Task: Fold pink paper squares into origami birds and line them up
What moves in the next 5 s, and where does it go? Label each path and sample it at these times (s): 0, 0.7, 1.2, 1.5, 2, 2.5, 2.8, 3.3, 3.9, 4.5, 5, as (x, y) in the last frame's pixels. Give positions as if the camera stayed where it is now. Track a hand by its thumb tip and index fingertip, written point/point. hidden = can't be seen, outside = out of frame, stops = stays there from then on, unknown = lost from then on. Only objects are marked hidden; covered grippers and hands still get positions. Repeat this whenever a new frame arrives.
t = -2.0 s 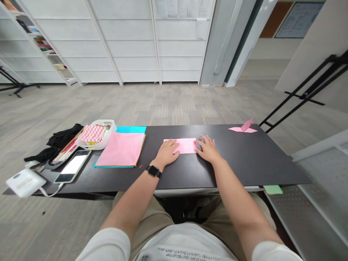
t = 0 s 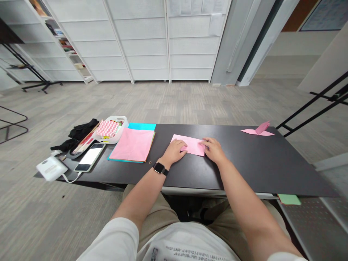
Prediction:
pink origami paper sheet: (189, 145) (190, 139) (193, 145) (193, 142) (193, 144) (196, 145) (195, 142) (199, 144) (192, 146) (190, 148) (190, 151)
left hand: (188, 151)/(188, 148) (184, 145)/(186, 146) (185, 151)/(189, 150) (187, 149)/(188, 148) (193, 159)/(193, 157) (192, 154)/(195, 155) (193, 156)/(196, 152) (189, 154)/(190, 150) (187, 153)/(188, 150) (181, 147)/(184, 148) (186, 154)/(187, 148)
right hand: (207, 147)/(199, 144) (207, 150)/(198, 140) (200, 148)/(196, 147) (199, 148)/(197, 146) (202, 145)/(200, 139) (205, 143)/(202, 140) (207, 140)/(201, 137) (208, 142)/(207, 135) (196, 154)/(190, 142) (192, 155)/(189, 146) (196, 148)/(194, 146)

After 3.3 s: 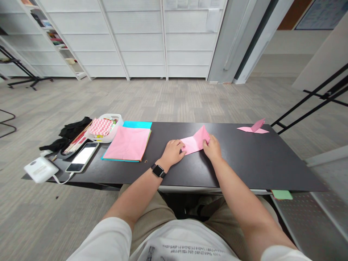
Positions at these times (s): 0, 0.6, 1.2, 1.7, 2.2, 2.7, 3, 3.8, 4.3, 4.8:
pink origami paper sheet: (195, 142) (189, 144) (187, 146) (187, 149) (186, 149) (186, 149) (186, 149) (186, 148) (185, 142) (182, 142)
left hand: (186, 152)/(186, 149) (184, 151)/(185, 148) (177, 145)/(181, 146) (182, 153)/(184, 146) (188, 154)/(189, 149) (188, 154)/(189, 148) (188, 154)/(189, 148) (184, 148)/(185, 142) (178, 146)/(178, 141) (174, 142)/(176, 137)
right hand: (204, 140)/(203, 133) (193, 152)/(186, 140) (188, 153)/(185, 144) (193, 146)/(191, 144) (193, 146)/(192, 145) (192, 146)/(191, 146) (193, 153)/(190, 148) (192, 150)/(189, 145) (194, 147)/(190, 144) (189, 150)/(186, 145)

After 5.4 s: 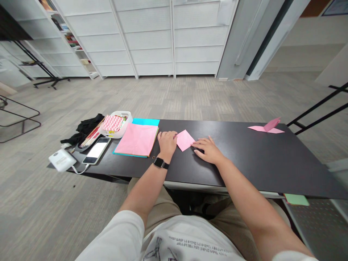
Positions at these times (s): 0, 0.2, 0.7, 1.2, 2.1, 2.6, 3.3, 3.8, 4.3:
pink origami paper sheet: (185, 140) (186, 140) (175, 129) (187, 138) (192, 142) stops
left hand: (176, 137)/(178, 135) (177, 137)/(179, 136) (180, 136)/(181, 132) (191, 152)/(188, 145) (194, 150)/(194, 147) stops
right hand: (196, 151)/(190, 146) (197, 151)/(191, 147) (201, 143)/(200, 131) (203, 145)/(201, 146) (204, 141)/(202, 137) (203, 141)/(201, 136) (199, 145)/(201, 146) (196, 146)/(200, 146) (211, 138)/(212, 139)

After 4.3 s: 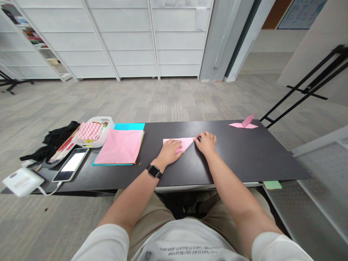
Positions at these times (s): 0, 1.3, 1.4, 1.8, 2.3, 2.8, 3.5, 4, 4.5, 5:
pink origami paper sheet: (180, 144) (175, 142) (174, 141) (173, 130) (175, 135) (178, 139) (180, 143) stops
left hand: (183, 152)/(183, 148) (180, 148)/(180, 148) (180, 148)/(180, 148) (168, 136)/(169, 137) (167, 137)/(165, 135) (172, 144)/(172, 143) (180, 150)/(180, 150) (180, 150)/(182, 143) stops
right hand: (196, 138)/(198, 138) (189, 146)/(185, 143) (189, 144)/(187, 143) (200, 134)/(200, 127) (192, 139)/(189, 131) (191, 141)/(189, 140) (193, 141)/(191, 141) (192, 139)/(190, 138) (184, 147)/(185, 147) (181, 148)/(185, 148)

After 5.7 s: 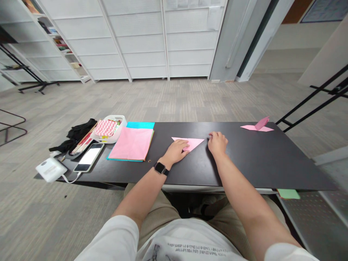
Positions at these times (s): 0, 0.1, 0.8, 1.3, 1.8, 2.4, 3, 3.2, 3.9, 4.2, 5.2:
pink origami paper sheet: (189, 144) (189, 144) (191, 144) (197, 132) (192, 133) (191, 135) (190, 132) (190, 130) (187, 152) (187, 151) (189, 148)
left hand: (189, 152)/(191, 147) (189, 152)/(191, 147) (187, 150)/(193, 149) (182, 140)/(182, 135) (184, 141)/(184, 139) (182, 137)/(183, 136) (180, 136)/(179, 134) (178, 135)/(177, 133) (184, 141)/(182, 136) (183, 140)/(181, 135) (186, 150)/(189, 144)
right hand: (209, 137)/(208, 136) (205, 139)/(204, 136) (198, 142)/(197, 141) (204, 136)/(203, 137) (201, 137)/(200, 137) (198, 140)/(195, 140) (194, 144)/(193, 144) (195, 145)/(193, 141) (205, 134)/(193, 138) (195, 145)/(194, 141) (194, 146)/(192, 142)

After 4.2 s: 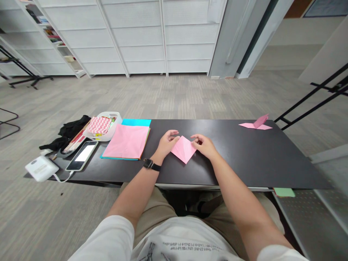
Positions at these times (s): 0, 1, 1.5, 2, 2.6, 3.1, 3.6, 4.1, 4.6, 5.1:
pink origami paper sheet: (184, 149) (186, 146) (186, 144) (184, 142) (187, 145) (187, 144) (187, 145) (186, 144) (185, 144) (189, 140)
left hand: (180, 138)/(178, 133) (182, 148)/(185, 143) (176, 140)/(178, 138) (186, 151)/(185, 143) (184, 149)/(187, 149) (186, 149)/(189, 148) (186, 150)/(188, 146) (183, 145)/(187, 144) (181, 145)/(189, 142) (173, 141)/(178, 139)
right hand: (192, 143)/(190, 139) (191, 144)/(189, 141) (192, 142)/(191, 139) (199, 140)/(195, 137) (193, 142)/(192, 142) (193, 141)/(192, 140) (191, 142)/(191, 141) (189, 147)/(191, 143) (189, 146)/(187, 142) (193, 143)/(191, 141)

